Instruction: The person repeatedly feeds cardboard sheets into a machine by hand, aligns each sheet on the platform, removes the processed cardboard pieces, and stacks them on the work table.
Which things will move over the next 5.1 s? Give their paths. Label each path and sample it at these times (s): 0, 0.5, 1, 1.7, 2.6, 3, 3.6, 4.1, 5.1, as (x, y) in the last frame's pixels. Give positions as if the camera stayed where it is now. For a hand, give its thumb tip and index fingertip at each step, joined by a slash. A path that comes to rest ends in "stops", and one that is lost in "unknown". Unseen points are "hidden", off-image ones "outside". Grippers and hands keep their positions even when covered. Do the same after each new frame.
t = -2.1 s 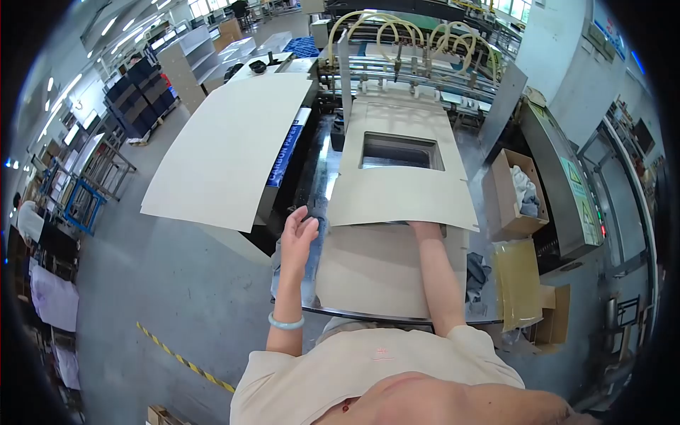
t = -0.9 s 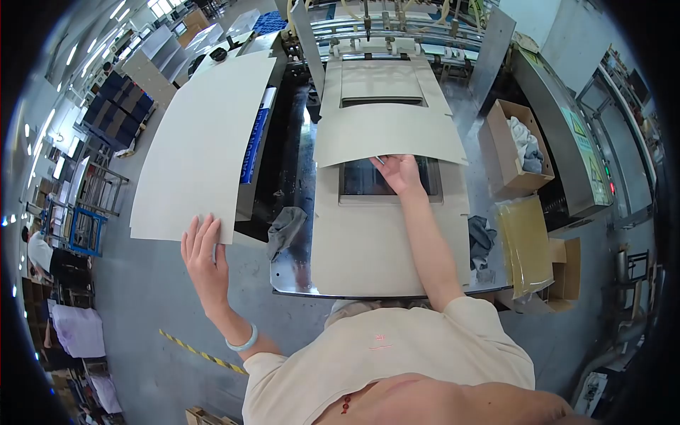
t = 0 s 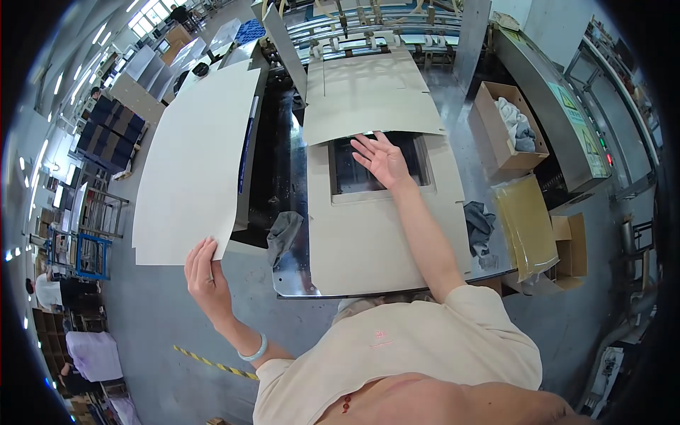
cardboard sheet with window cutout: (370, 93) (344, 84) stops
plain cardboard sheet: (195, 159) (191, 163) (221, 203) (322, 151) (393, 131) (389, 132) (396, 122) (395, 117) (391, 106)
left hand: (217, 256)/(217, 242) (212, 259)/(211, 245) (289, 294)/(283, 282) (245, 230)/(256, 220) (337, 186)/(343, 191) (357, 171)/(365, 173) (373, 191)/(370, 187) (378, 202)/(371, 192) (378, 201)/(371, 193)
right hand: (373, 143)/(368, 127) (369, 144)/(360, 132) (292, 190)/(287, 185) (430, 120)/(446, 113) (443, 72)/(445, 57) (401, 206)/(397, 198) (427, 166)/(421, 168) (426, 161)/(420, 165) (417, 141)/(411, 145)

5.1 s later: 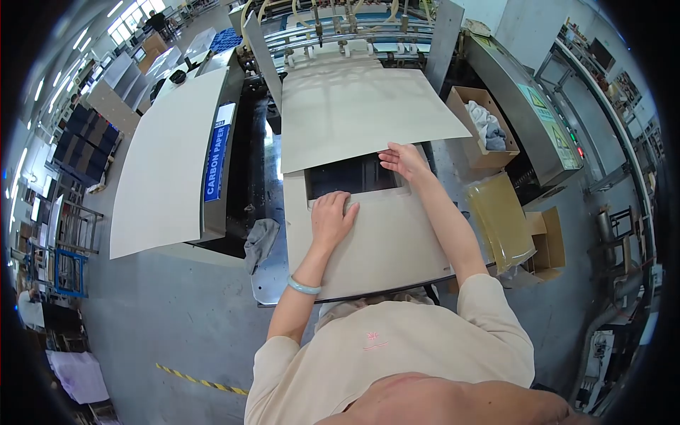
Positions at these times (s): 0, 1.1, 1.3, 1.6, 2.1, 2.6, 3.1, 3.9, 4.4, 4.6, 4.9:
plain cardboard sheet: (363, 113) (361, 99) (361, 97) (360, 91) (357, 87) (350, 69) stops
cardboard sheet with window cutout: (374, 210) (374, 210) (374, 210) (374, 210) (374, 210) (374, 210) (374, 210) (374, 210) (374, 210) (361, 206) (359, 205)
dark gray rag: (457, 227) (457, 227) (457, 227) (457, 227) (457, 227) (457, 227) (477, 225) (477, 224) (461, 214) stops
right hand: (390, 144)/(384, 148) (374, 119)/(370, 122) (370, 117)/(367, 119) (363, 112)/(359, 113) (356, 104)/(353, 104) (456, 185)/(457, 175) (461, 230)/(467, 222) (459, 227)/(461, 224) (452, 213)/(456, 201) (434, 203)/(442, 192) (427, 198)/(440, 187)

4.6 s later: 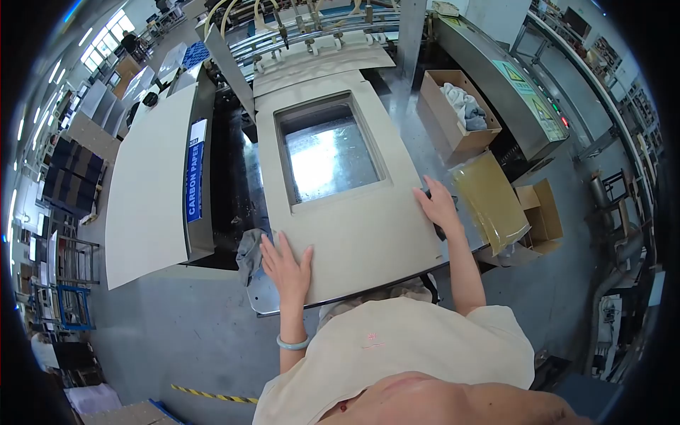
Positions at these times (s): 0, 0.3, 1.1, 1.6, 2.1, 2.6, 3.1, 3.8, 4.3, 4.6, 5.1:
cardboard sheet with window cutout: (344, 205) (342, 204) (341, 207) (343, 207) (345, 207) (345, 205) (335, 184) (341, 202) (339, 196) (338, 191) (333, 175)
left hand: (309, 250)/(279, 237) (311, 250)/(281, 236) (300, 247)/(272, 236) (280, 183)/(260, 167) (283, 124)/(265, 102) (257, 163)/(246, 152) (270, 235)/(279, 231) (282, 243)/(279, 237) (278, 236)/(269, 227) (277, 231)/(263, 221) (270, 227)/(255, 219)
right hand: (418, 192)/(425, 180) (410, 188)/(423, 175) (414, 194)/(414, 174) (413, 202)/(416, 178) (412, 205)/(416, 181) (414, 196)/(414, 179) (411, 182)/(402, 175) (415, 192)/(418, 167) (412, 184)/(416, 160) (410, 176)/(415, 154) (411, 161)/(414, 150)

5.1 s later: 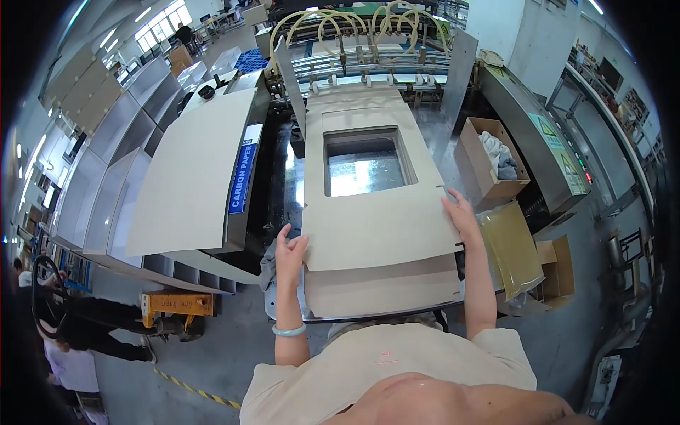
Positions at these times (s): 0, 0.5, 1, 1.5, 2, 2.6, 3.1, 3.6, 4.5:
cardboard sheet with window cutout: (373, 201) (371, 188) (357, 177) (358, 157) (366, 147) (367, 134) (369, 122) (357, 108) (357, 108)
plain cardboard sheet: (189, 172) (189, 172) (189, 172) (189, 172) (189, 173) (187, 172) (188, 173) (187, 176) (283, 209)
left hand: (305, 237)/(291, 227) (291, 218)/(289, 210) (283, 238)/(272, 224) (222, 245)/(202, 227) (216, 255)/(209, 235) (207, 254)/(208, 241) (204, 254)/(204, 243) (199, 259)/(198, 250) (204, 300)/(184, 293)
right hand: (444, 200)/(448, 190) (431, 188)/(417, 179) (396, 173)/(377, 165) (388, 172)/(370, 170) (378, 177)/(365, 171) (364, 187)/(359, 168) (361, 182)/(359, 166) (354, 188)/(347, 180) (377, 206)/(369, 190)

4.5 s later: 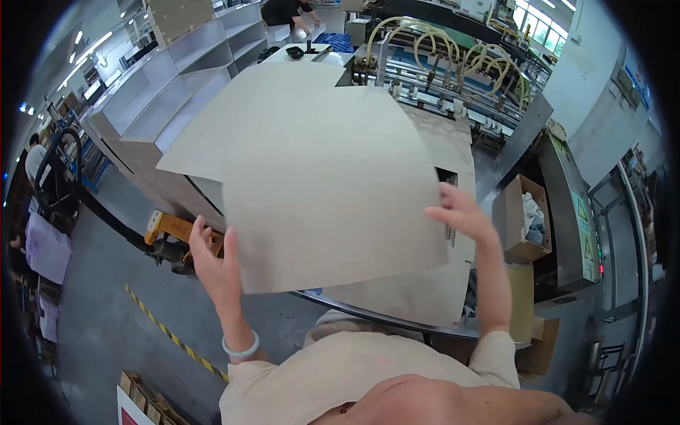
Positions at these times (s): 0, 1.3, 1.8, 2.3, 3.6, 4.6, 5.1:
plain cardboard sheet: (331, 186) (442, 181) (438, 180) (440, 177) (442, 173) (442, 160) (444, 153)
left hand: (233, 233)/(214, 220) (395, 208)/(392, 209) (402, 203)/(401, 208) (402, 237)/(399, 224) unknown
right hand: (429, 215)/(425, 198) (518, 168)/(524, 155) (438, 225)/(429, 225) (448, 213)/(443, 213) (452, 209)/(447, 214) (453, 188)/(450, 191) (453, 175)/(450, 177)

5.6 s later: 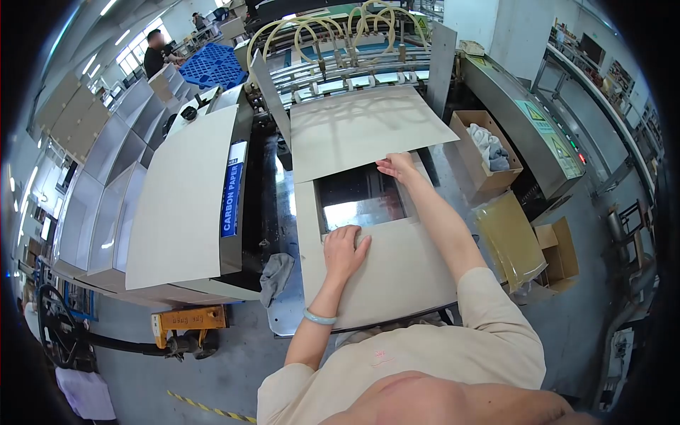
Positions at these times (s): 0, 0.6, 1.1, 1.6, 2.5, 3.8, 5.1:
plain cardboard sheet: (365, 129) (361, 124) (364, 108) (364, 108) (364, 108) (364, 108) hidden
left hand: (366, 237)/(358, 231) (365, 237)/(358, 231) (368, 238)/(363, 227) (465, 233)/(472, 228) (456, 237)/(465, 228) (320, 267)/(307, 253) (318, 270)/(309, 257)
right hand: (377, 146)/(377, 147) (380, 151)/(378, 150) (469, 221)/(469, 212) (473, 252)/(477, 243) (470, 252)/(474, 251) unknown

